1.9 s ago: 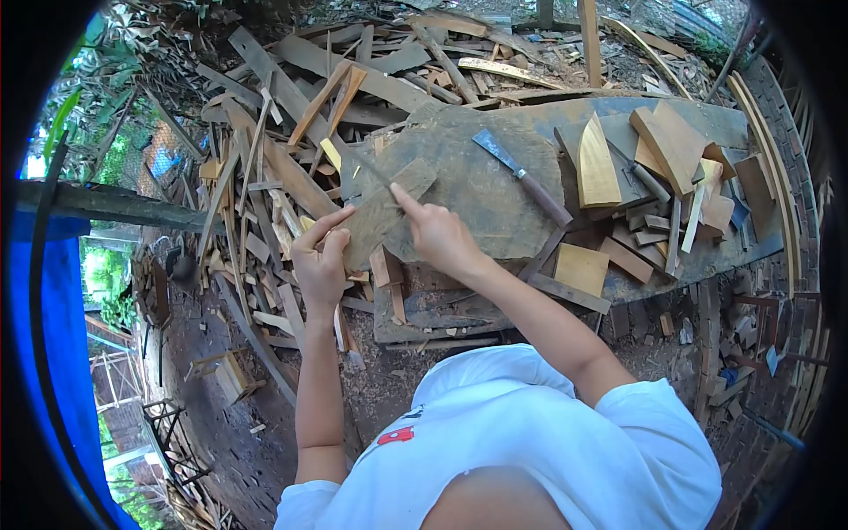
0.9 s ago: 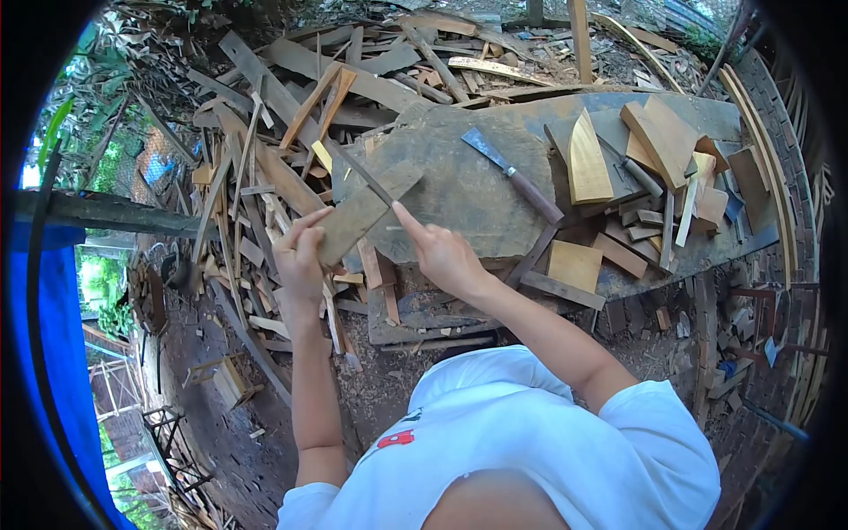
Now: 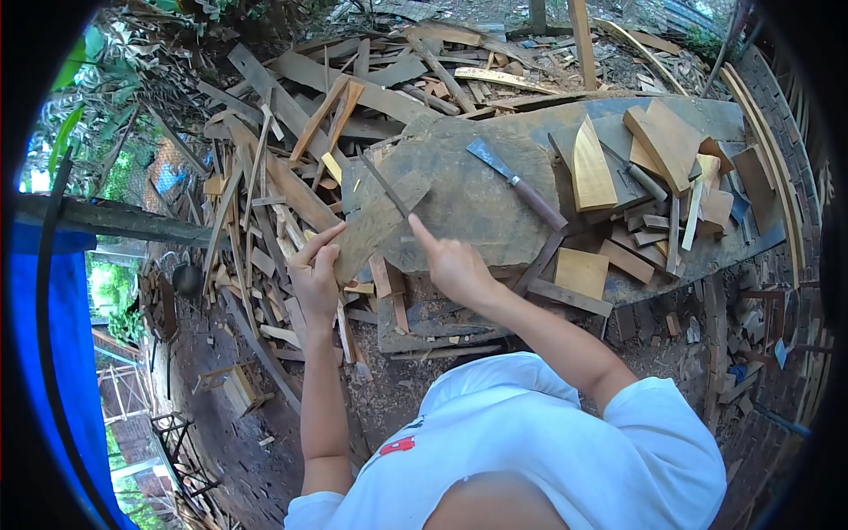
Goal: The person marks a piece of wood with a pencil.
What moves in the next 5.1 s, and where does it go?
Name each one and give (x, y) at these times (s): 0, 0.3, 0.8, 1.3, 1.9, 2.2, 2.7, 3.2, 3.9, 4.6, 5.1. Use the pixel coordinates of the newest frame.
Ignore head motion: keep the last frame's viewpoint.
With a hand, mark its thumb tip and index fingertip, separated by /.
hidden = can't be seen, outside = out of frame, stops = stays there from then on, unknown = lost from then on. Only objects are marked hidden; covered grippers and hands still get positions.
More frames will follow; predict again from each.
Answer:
thin metal file: (386, 187) (407, 179) (392, 185) (406, 169) (403, 179) (402, 178) (412, 171) (416, 165) (404, 166) (398, 180) (396, 169)
left hand: (329, 247)/(344, 224) (335, 247)/(349, 224) (324, 244)/(338, 223) (330, 243)/(345, 221) (322, 241)/(335, 220) (320, 239)/(337, 218) (319, 237)/(338, 217) (311, 230)/(331, 214) (328, 242)/(342, 219) (335, 243)/(346, 220) (338, 245)/(348, 224)
right hand: (438, 247)/(420, 210) (442, 225)/(428, 189) (443, 248)/(425, 212) (442, 218)/(430, 187) (441, 235)/(428, 205) (440, 231)/(429, 199) (449, 233)/(437, 202) (449, 224)/(438, 193) (439, 212)/(425, 180) (437, 217)/(418, 183) (438, 217)/(418, 180)

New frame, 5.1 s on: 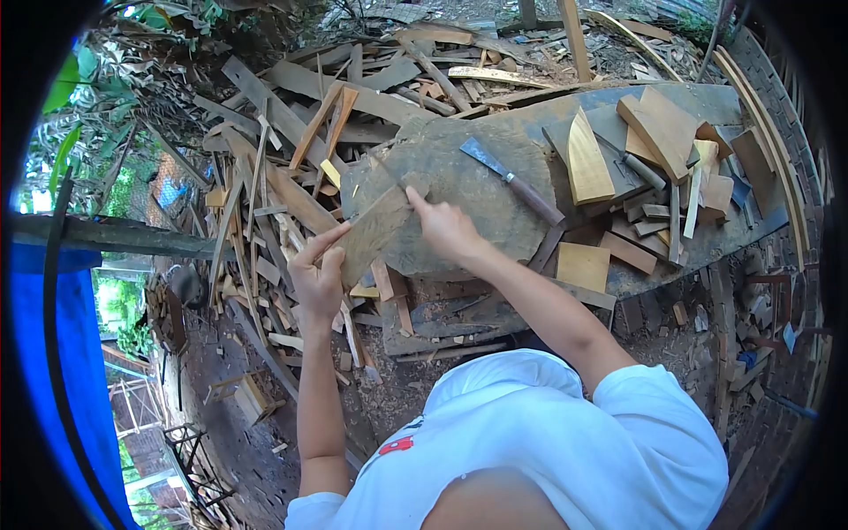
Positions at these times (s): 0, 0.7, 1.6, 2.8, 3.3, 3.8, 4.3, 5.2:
thin metal file: (390, 174) (379, 177) (380, 172) (400, 167) (412, 166) (402, 173) (406, 165) (396, 176)
right hand: (434, 219)/(412, 183) (430, 223)/(404, 190) (433, 220)/(407, 189) (444, 218)/(425, 188) (448, 212)/(433, 180) (445, 228)/(429, 196) (442, 212)/(425, 180) (437, 226)/(423, 198)

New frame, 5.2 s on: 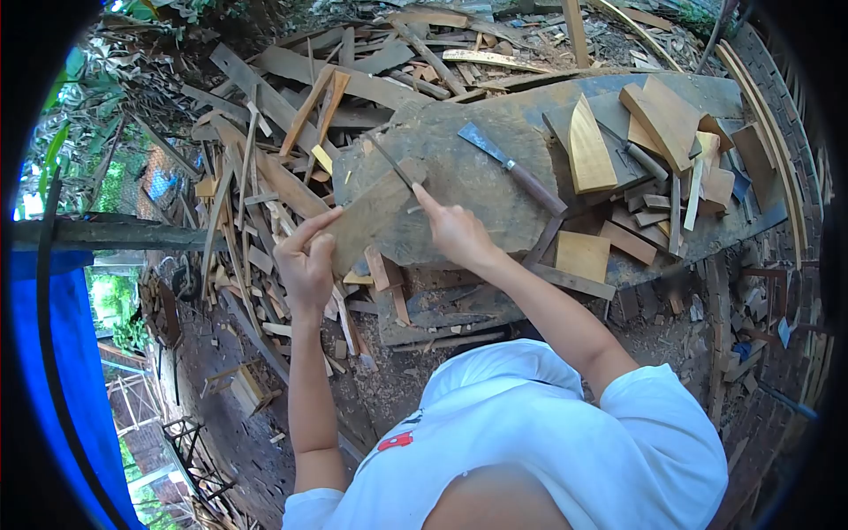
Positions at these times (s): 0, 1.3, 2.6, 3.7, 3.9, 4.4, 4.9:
thin metal file: (392, 163) (397, 153) (404, 154) (404, 157) (415, 153) (402, 157) (408, 151)
left hand: (323, 239)/(334, 215) (329, 239)/(341, 215) (321, 224)/(338, 204) (312, 229)/(331, 207) (316, 228)/(333, 204) (313, 234)/(330, 211) (307, 230)/(329, 209)
right hand: (436, 216)/(420, 186) (433, 203)/(419, 171) (438, 203)/(428, 173) (446, 214)/(428, 182) (446, 197)/(435, 168) (445, 210)/(427, 178) (442, 197)/(428, 166)

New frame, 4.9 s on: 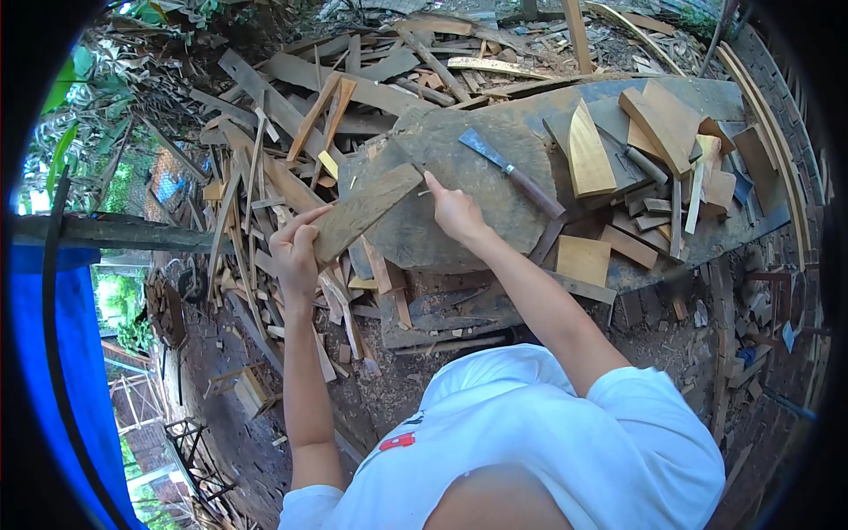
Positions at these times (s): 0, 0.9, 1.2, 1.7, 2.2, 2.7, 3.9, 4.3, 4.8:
thin metal file: (409, 156) (404, 159) (407, 156) (413, 156) (408, 160) (404, 161) (378, 167) (379, 163) (365, 178)
left hand: (310, 230)/(331, 211) (319, 238)/(330, 213) (324, 243)/(335, 218) (330, 242)/(341, 219) (326, 235)/(339, 211) (325, 232)/(338, 211) (324, 230)/(337, 207) (327, 234)/(339, 209) (323, 237)/(335, 212)
right hand: (442, 201)/(429, 171) (441, 205)/(425, 176) (440, 200)/(425, 173) (447, 199)/(436, 175) (443, 208)/(429, 179) (440, 209)/(427, 181) (413, 211)/(398, 179) (427, 217)/(407, 177) (421, 232)/(397, 196)

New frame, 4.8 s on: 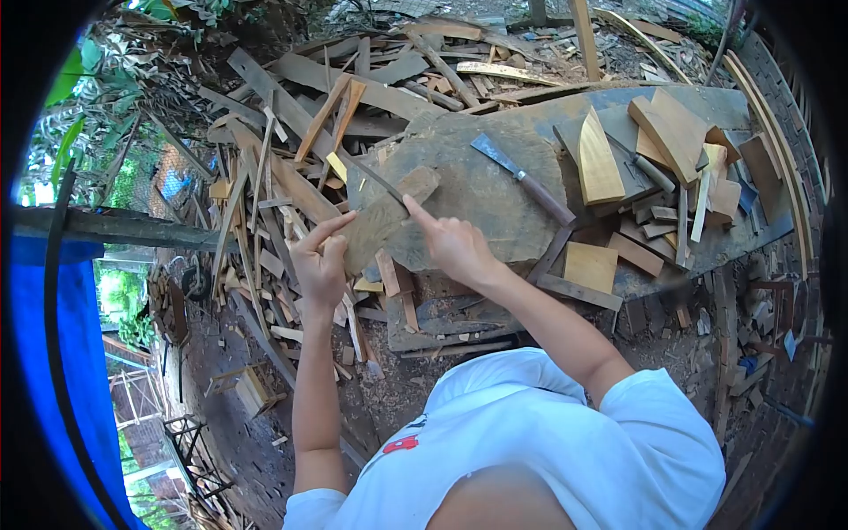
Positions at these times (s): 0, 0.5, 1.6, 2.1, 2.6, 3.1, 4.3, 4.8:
thin metal file: (379, 180) (396, 165) (401, 168) (374, 174) (400, 164) (395, 167) (366, 181) (410, 176)
right hand: (434, 236)/(411, 199) (438, 215)/(417, 179) (435, 212)/(422, 183) (422, 214)/(407, 194) (431, 197)/(418, 177) (433, 207)/(420, 185) (426, 224)/(403, 196) (449, 207)/(434, 187)

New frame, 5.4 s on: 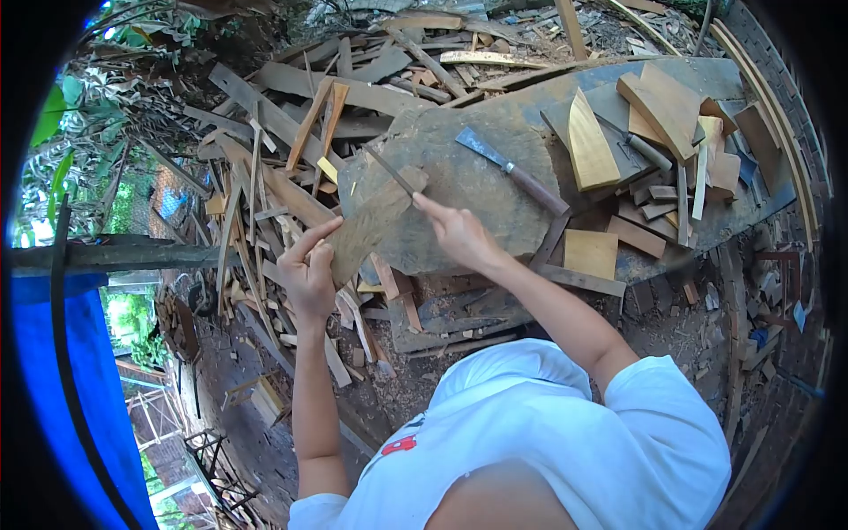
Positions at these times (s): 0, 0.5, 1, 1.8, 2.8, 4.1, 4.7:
left hand: (323, 248)/(336, 222) (328, 260)/(338, 232) (328, 263)/(337, 234) (316, 252)/(335, 229) (305, 247)/(326, 226) stops
right hand: (433, 219)/(420, 199) (431, 201)/(417, 180) (428, 219)/(412, 196) (431, 230)/(412, 205) (437, 215)/(422, 194) (430, 194)/(420, 175) (428, 210)/(415, 187)

